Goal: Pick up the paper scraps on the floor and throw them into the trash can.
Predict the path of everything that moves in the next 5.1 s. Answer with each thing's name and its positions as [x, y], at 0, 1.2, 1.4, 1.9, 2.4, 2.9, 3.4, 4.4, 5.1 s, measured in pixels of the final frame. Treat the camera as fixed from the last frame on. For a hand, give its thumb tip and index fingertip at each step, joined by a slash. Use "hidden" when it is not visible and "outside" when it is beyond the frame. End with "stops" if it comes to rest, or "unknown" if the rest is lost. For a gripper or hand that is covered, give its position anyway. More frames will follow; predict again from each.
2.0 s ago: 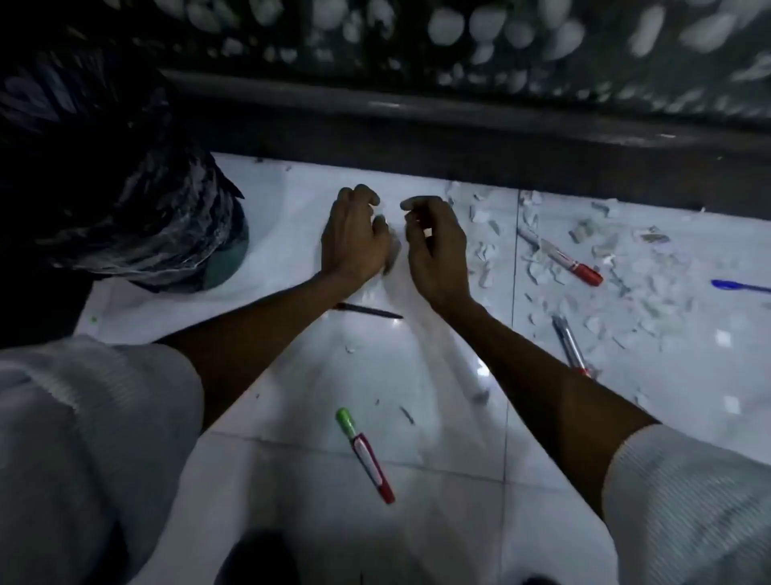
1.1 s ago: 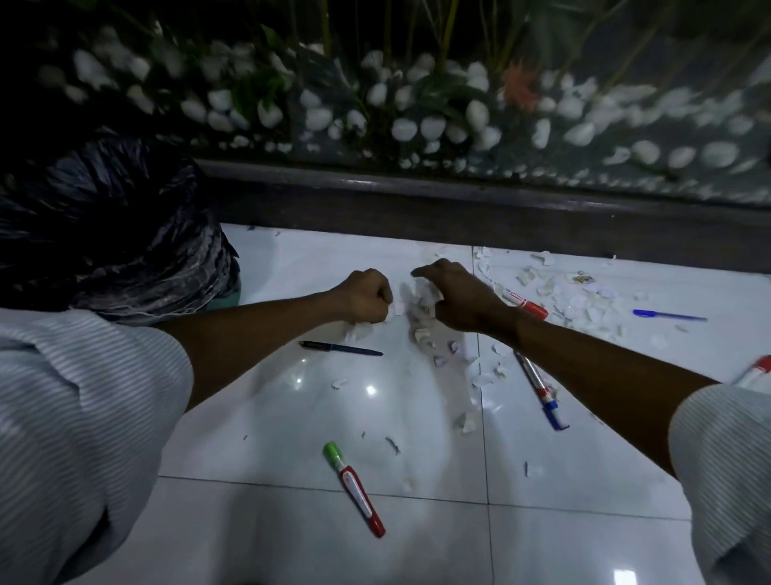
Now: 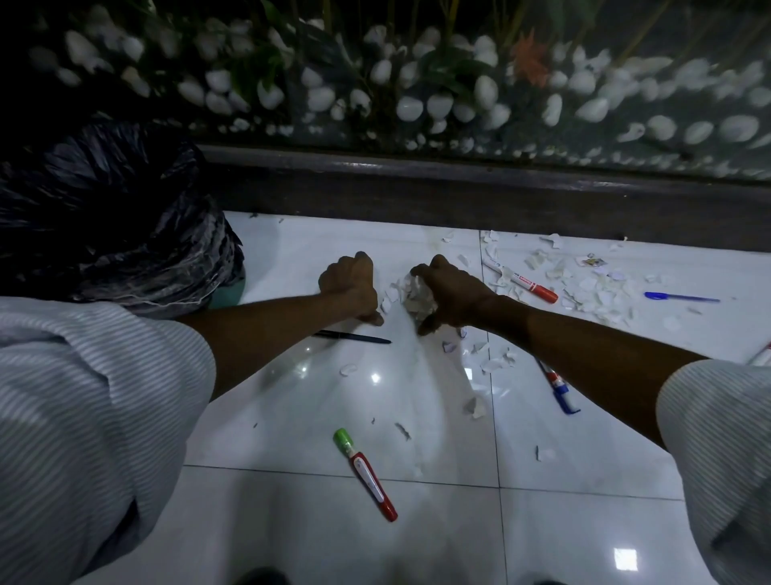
black pen: [353, 337] [353, 337] [353, 337] [353, 337] [353, 337] [353, 337] [353, 337] [353, 337] [358, 316]
bunch of white paper scraps: [410, 297] [392, 300] [397, 301] [405, 273] [291, 182] [64, 194] hidden hidden hidden
bunch of white paper scraps: [470, 350] [470, 350] [470, 350] [470, 350] [470, 350] [470, 350] [470, 350] [470, 350] [451, 346]
left hand: [395, 317]/[362, 274] [379, 293]/[378, 294] [383, 302]/[389, 298] [400, 285]/[395, 278] [285, 189]/[272, 186] [45, 216]/[25, 213] [119, 159]/[110, 156] [346, 338]/[347, 319] [359, 410]/[341, 389]
right hand: [421, 332]/[414, 271] [403, 314]/[401, 302] [412, 315]/[409, 304] [410, 280]/[415, 275] [307, 200]/[316, 193] [57, 197]/[88, 178] [173, 165]/[175, 156] [425, 312]/[390, 292] [471, 346]/[464, 304]

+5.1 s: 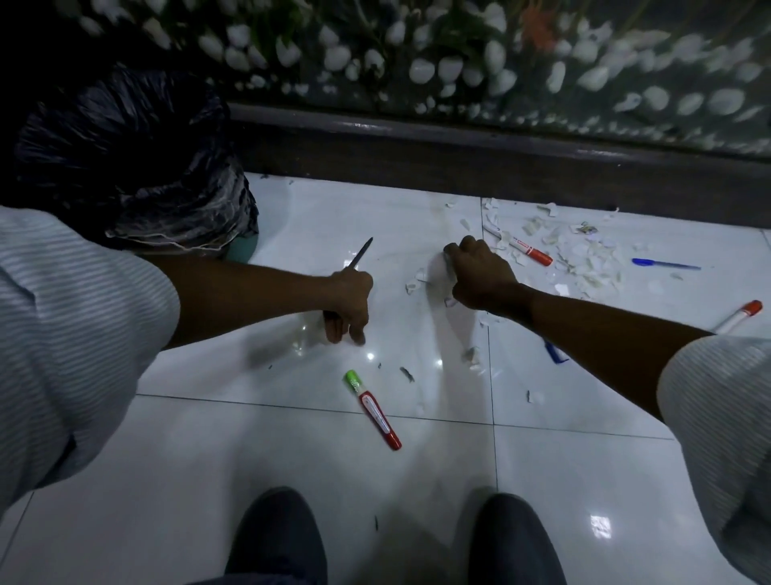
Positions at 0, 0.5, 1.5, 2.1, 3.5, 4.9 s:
bunch of white paper scraps: [441, 289] [446, 307] [445, 315] [432, 312] [406, 337] [426, 340]
left hand: [360, 348]/[342, 330] [404, 320]/[387, 273] [398, 368]/[408, 312] [395, 308]/[403, 284] [377, 319]/[383, 324] [392, 339]/[396, 323]
right hand: [459, 292]/[452, 255] [458, 331]/[448, 283] [455, 365]/[455, 303] [433, 348]/[448, 275] [424, 335]/[414, 330] [426, 365]/[430, 313]

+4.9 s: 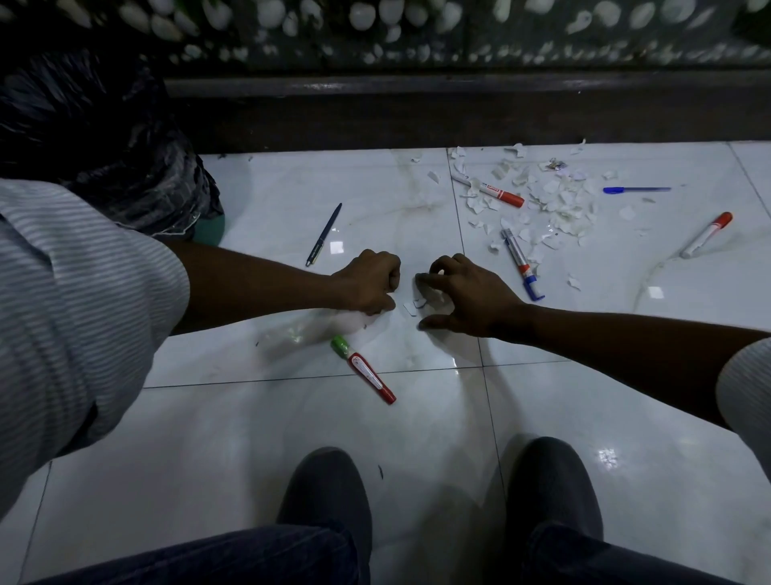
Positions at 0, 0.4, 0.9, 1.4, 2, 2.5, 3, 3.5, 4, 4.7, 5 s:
bunch of white paper scraps: [416, 299] [417, 305] [409, 303] [436, 289] [429, 315] [426, 262] [277, 129] [66, 111] hidden hidden hidden
left hand: [384, 305]/[386, 288] [400, 315]/[399, 304] [396, 309]/[390, 303] [400, 320]/[397, 302] [391, 309]/[390, 308] [379, 254]/[378, 254] [231, 71]/[231, 75] outside/[0, 125] [129, 31]/[131, 47] [434, 278]/[434, 268] [442, 306]/[440, 294]
right hand: [420, 325]/[420, 275] [436, 316]/[422, 301] [409, 306]/[412, 298] [437, 291]/[437, 281] [435, 325]/[424, 315] [424, 271]/[421, 263] [275, 149]/[276, 137] [54, 95]/[81, 90] [188, 78]/[183, 70] [478, 284]/[466, 255] [502, 299]/[486, 275]

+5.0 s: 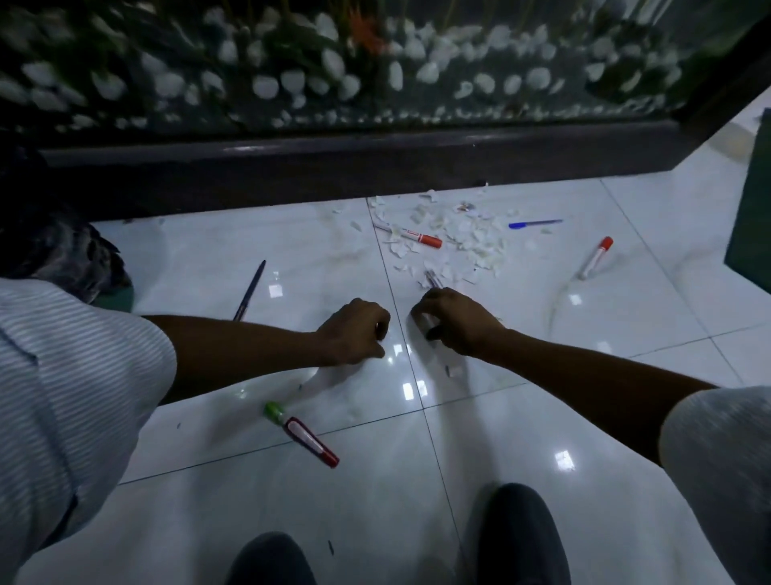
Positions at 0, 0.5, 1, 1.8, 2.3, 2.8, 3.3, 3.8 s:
white marker with red cap: [410, 234] [410, 234] [410, 234] [410, 234] [403, 224] [350, 203] [330, 201] [330, 201]
large bunch of white paper scraps: [470, 235] [470, 235] [470, 235] [470, 235] [470, 235] [452, 251] [435, 246] [443, 245]
left hand: [377, 353]/[374, 342] [356, 313]/[361, 312] [350, 238]/[353, 223] [348, 213]/[359, 207] [383, 223]/[383, 215] [317, 219]/[324, 212] [362, 222]/[370, 204] [392, 218]/[397, 201]
right hand: [433, 338]/[416, 316] [419, 302]/[412, 302] [406, 268]/[401, 242] [395, 235]/[383, 209] [421, 232]/[406, 218] [440, 234]/[439, 200] [432, 230]/[433, 193] [455, 223]/[462, 196]

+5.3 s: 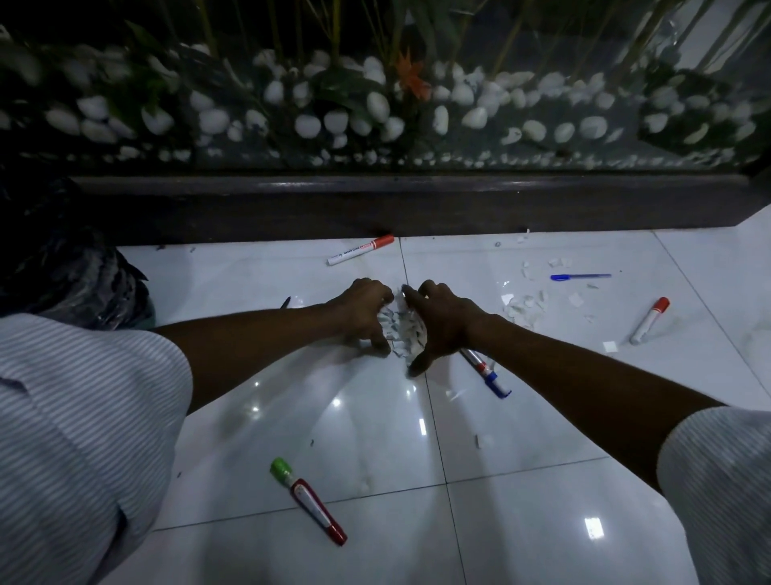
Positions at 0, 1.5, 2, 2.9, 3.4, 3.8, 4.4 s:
marker with blue cap: [483, 370] [483, 370] [483, 370] [483, 370] [483, 370] [483, 370] [465, 349]
large bunch of white paper scraps: [401, 328] [354, 270] [84, 189] outside hidden hidden hidden
left hand: [392, 350]/[384, 312] [334, 266]/[326, 260] [65, 184]/[54, 190] outside [206, 177]/[212, 168] [392, 337]/[395, 306] [386, 362]/[398, 332]
right hand: [411, 372]/[406, 286] [367, 271]/[373, 258] [113, 201]/[140, 192] outside [298, 198]/[284, 195] [440, 331]/[440, 306] [491, 370]/[487, 343]

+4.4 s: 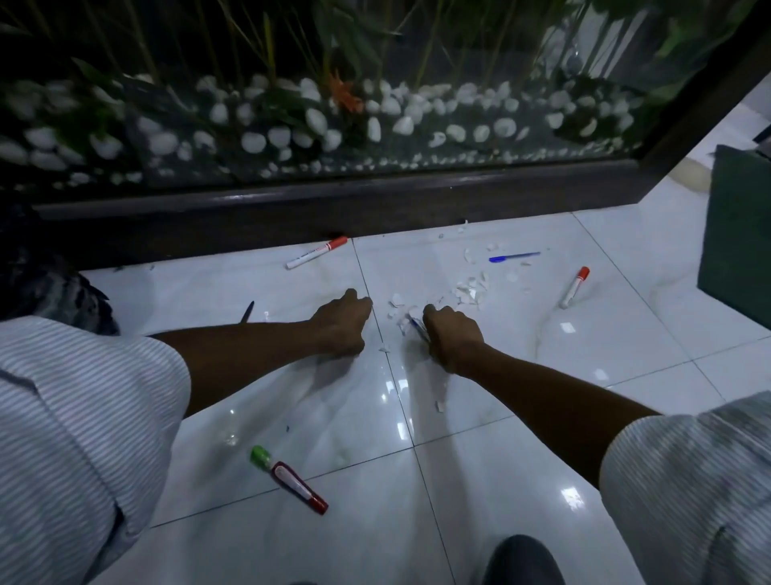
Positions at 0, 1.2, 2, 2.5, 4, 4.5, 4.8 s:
marker with blue cap: [419, 328] [316, 337] [336, 315] stops
small bunch of white paper scraps: [400, 317] [406, 319] [401, 316] [404, 325] [463, 339] [434, 346] [418, 344]
left hand: [350, 348]/[357, 320] [329, 317]/[321, 302] [393, 352]/[373, 322] [397, 345]/[386, 336] [377, 336]/[376, 330] stops
right hand: [443, 342]/[437, 320] [426, 334]/[419, 311] [415, 335]/[407, 285] [421, 336]/[396, 308] [460, 335]/[467, 337] [436, 348]/[441, 336] [404, 366]/[417, 322]

